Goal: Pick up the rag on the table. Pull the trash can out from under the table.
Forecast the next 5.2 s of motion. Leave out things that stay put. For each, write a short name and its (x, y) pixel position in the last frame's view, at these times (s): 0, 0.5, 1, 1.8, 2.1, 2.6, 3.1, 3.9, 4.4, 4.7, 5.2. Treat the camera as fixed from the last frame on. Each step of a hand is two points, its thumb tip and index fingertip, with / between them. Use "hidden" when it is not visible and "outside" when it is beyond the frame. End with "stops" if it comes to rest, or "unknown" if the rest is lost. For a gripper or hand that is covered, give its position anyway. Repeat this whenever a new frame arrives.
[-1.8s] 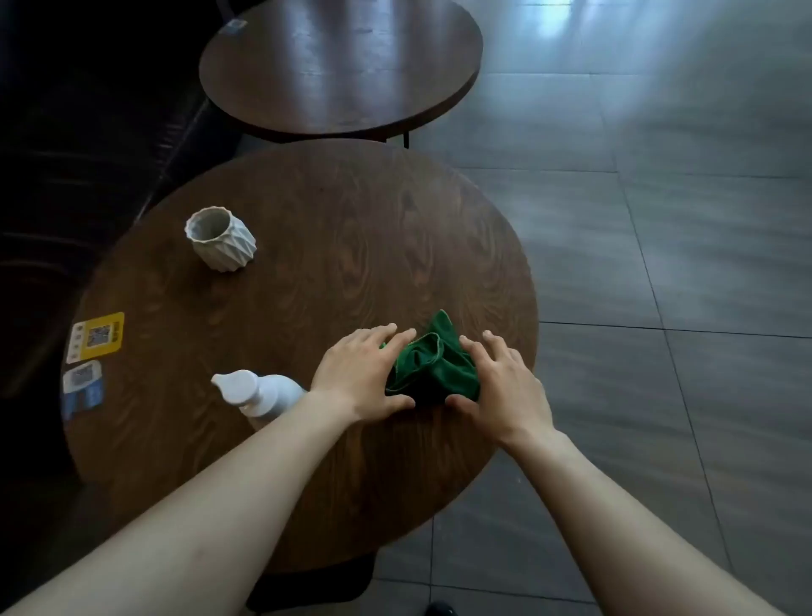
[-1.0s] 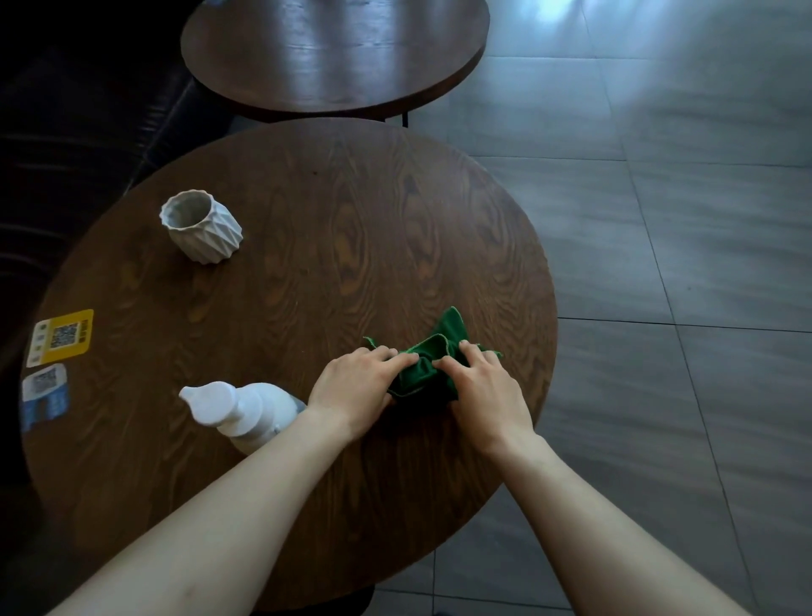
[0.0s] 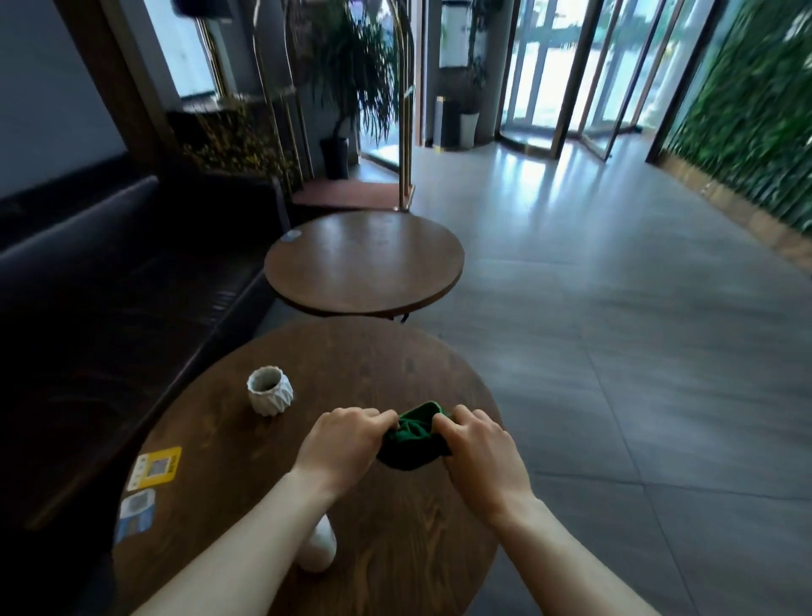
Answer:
green rag: (414, 437) (276, 485) hidden hidden outside outside outside outside outside outside outside
left hand: (381, 432)/(393, 422) (213, 473)/(248, 441) outside unknown
right hand: (450, 446)/(434, 425) (352, 492)/(326, 460) outside unknown

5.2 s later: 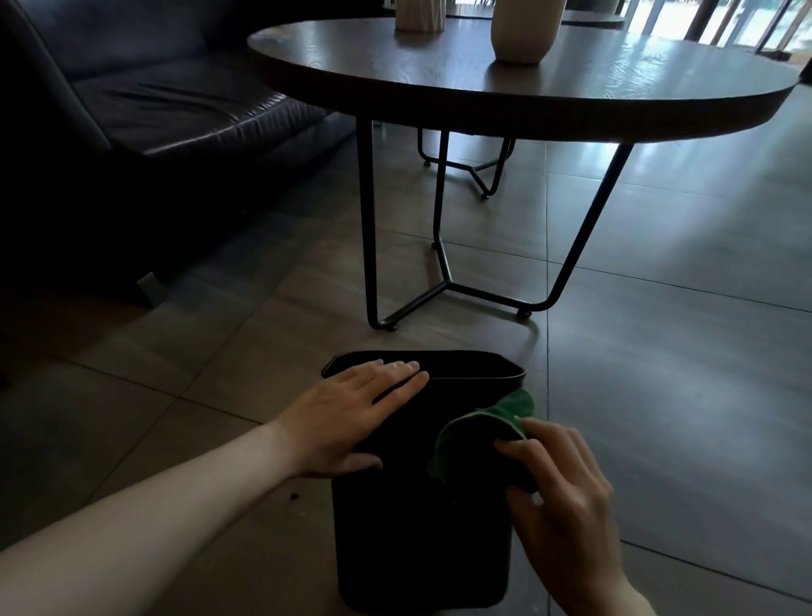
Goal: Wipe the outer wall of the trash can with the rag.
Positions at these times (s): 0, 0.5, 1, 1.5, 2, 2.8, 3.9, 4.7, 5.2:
green rag: (480, 445) (458, 428) (455, 414) (451, 428) (450, 443) (470, 415) (473, 445) (545, 435) (486, 390)
black trash can: (422, 483) (424, 480) (424, 486) (424, 485) (424, 484) (423, 484) (425, 486) (423, 484) (457, 472)
left hand: (383, 466)/(420, 370) (371, 467)/(419, 371) (373, 477)/(418, 372) (368, 483)/(416, 373) (367, 484)/(417, 372) (368, 481)/(417, 369) (368, 492)/(419, 374) (357, 493)/(411, 380) (477, 476)/(473, 337)
right hand: (512, 474)/(507, 450) (404, 521)/(406, 448) (427, 488)/(413, 446) (430, 499)/(414, 478) (424, 525)/(408, 473) (456, 468)/(441, 441) (464, 496)/(446, 473) (514, 408)/(507, 388) (469, 368)/(476, 360)

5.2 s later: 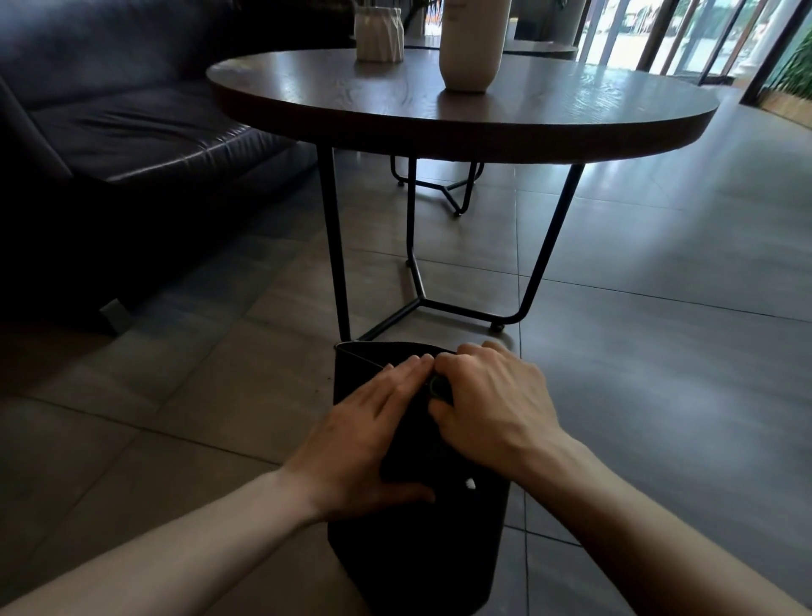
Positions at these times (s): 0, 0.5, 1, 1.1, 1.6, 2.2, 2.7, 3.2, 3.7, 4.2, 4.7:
green rag: (443, 404) (432, 391) (408, 398) (408, 412) (411, 382) (398, 378) (415, 380) (404, 434) (385, 489) (385, 456) (386, 435)
black trash can: (416, 489) (393, 482) (384, 473) (385, 472) (381, 467) (375, 478) (373, 486) (368, 484) (370, 479) (365, 466) (365, 473)
left hand: (436, 493)/(428, 352) (381, 479)/(375, 351) (362, 451)/(365, 347) (359, 454)/(367, 348) (354, 466)/(363, 349) (345, 468)/(353, 353) (333, 478)/(344, 357) (322, 481)/(330, 355) (327, 481)/(334, 357) stops
right hand: (425, 383)/(433, 375) (423, 406)/(441, 351) (378, 507)/(369, 440) (388, 514)/(369, 463) (390, 444)/(382, 393) (371, 465)/(362, 408) (393, 442)/(389, 381) (408, 509)/(378, 473) (395, 551)/(370, 541) (388, 541)/(364, 520) (379, 508)/(362, 488)

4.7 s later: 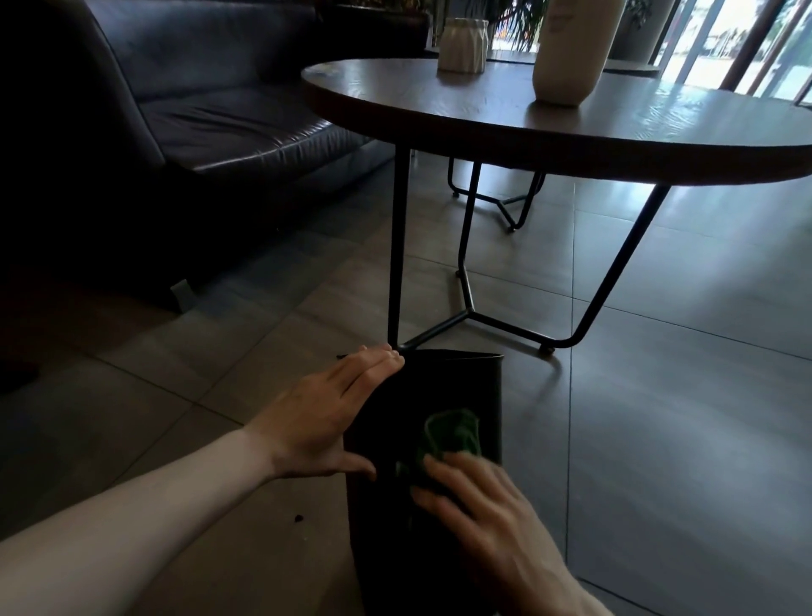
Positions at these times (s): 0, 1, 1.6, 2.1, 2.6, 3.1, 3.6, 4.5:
green rag: (445, 446) (493, 437) (454, 434) (495, 437) (470, 444) (482, 427) (471, 423) (433, 408)
black trash can: (422, 483) (400, 495) (384, 498) (361, 468) (364, 469) (422, 484) (405, 479) (407, 478)
left hand: (381, 478)/(400, 356) (430, 484)/(450, 369) (433, 487)/(428, 370) (361, 454)/(377, 360) (342, 463)/(354, 369) (375, 482)/(409, 406) (364, 484)/(389, 384) (358, 476)/(393, 374)
right hand: (433, 521)/(416, 497) (487, 419)/(459, 363) (456, 445)/(438, 354) (494, 424)/(471, 367) (450, 422)/(456, 406) (471, 420)/(474, 401) (449, 451)/(474, 398) (409, 477)/(401, 436)

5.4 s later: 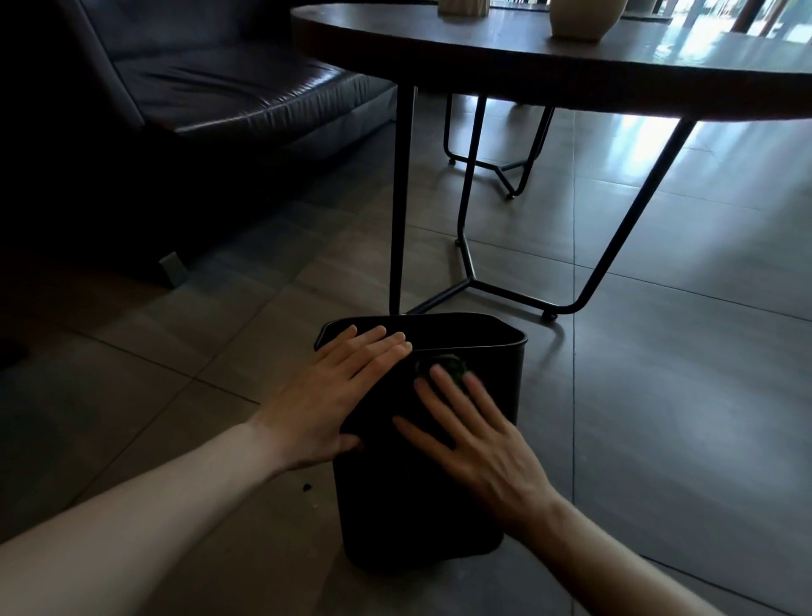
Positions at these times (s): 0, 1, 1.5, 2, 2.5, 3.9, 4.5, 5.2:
green rag: (441, 378) (433, 438) (447, 409) (446, 434) (579, 388) (417, 494) (547, 376) (457, 436)
black trash can: (421, 442) (424, 441) (425, 439) (426, 441) (413, 459) (420, 433) (405, 458) (366, 468)
left hand: (368, 442)/(405, 338) (370, 454)/(405, 344) (371, 451)/(405, 340) (371, 461)/(407, 346) (340, 444)/(373, 360) (363, 438)/(400, 331) (321, 444)/(363, 354) (291, 428)/(309, 325)
right hand: (431, 441)/(404, 403) (433, 494)/(394, 467) (439, 470)/(416, 451) (453, 477)/(428, 448) (594, 388)/(550, 345) (421, 542)/(402, 534) (562, 379)/(505, 342) (467, 440)/(420, 389)

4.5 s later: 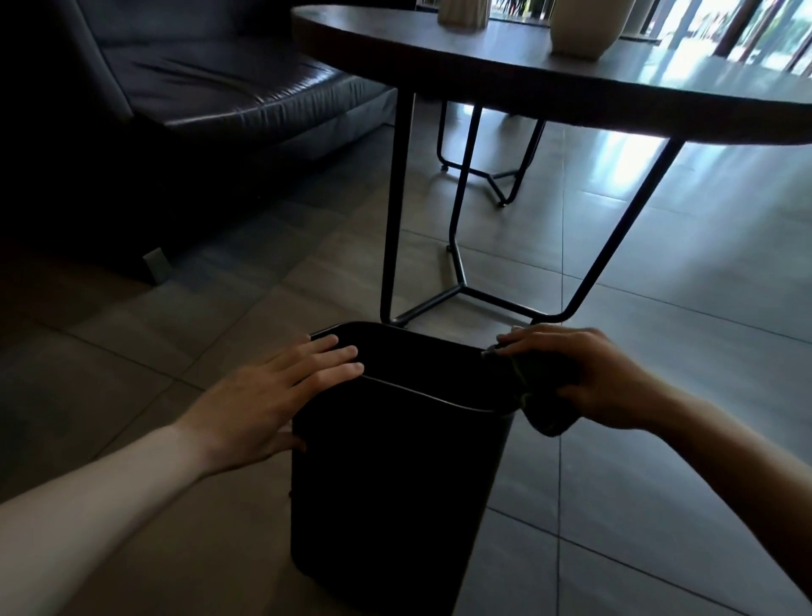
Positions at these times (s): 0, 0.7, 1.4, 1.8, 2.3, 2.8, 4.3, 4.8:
green rag: (539, 387) (451, 448) (426, 364) (443, 357) (422, 395) (429, 384) (421, 450) (418, 482)
black trash can: (396, 467) (356, 477) (382, 462) (407, 459) (411, 461) (412, 464) (415, 471) (418, 468)
left hand: (310, 452)/(356, 360) (279, 435)/(301, 330) (376, 442)/(399, 318) (393, 439)/(406, 315) (377, 446)/(402, 310) (383, 453)/(405, 318) (380, 464)/(402, 327) (383, 465)/(408, 333)
right hand: (554, 390)/(499, 352) (461, 452)/(415, 399) (428, 385)/(408, 337) (435, 360)/(434, 305) (416, 484)/(403, 439) (417, 476)/(416, 391) (416, 532)/(378, 498) (408, 555)/(373, 529)

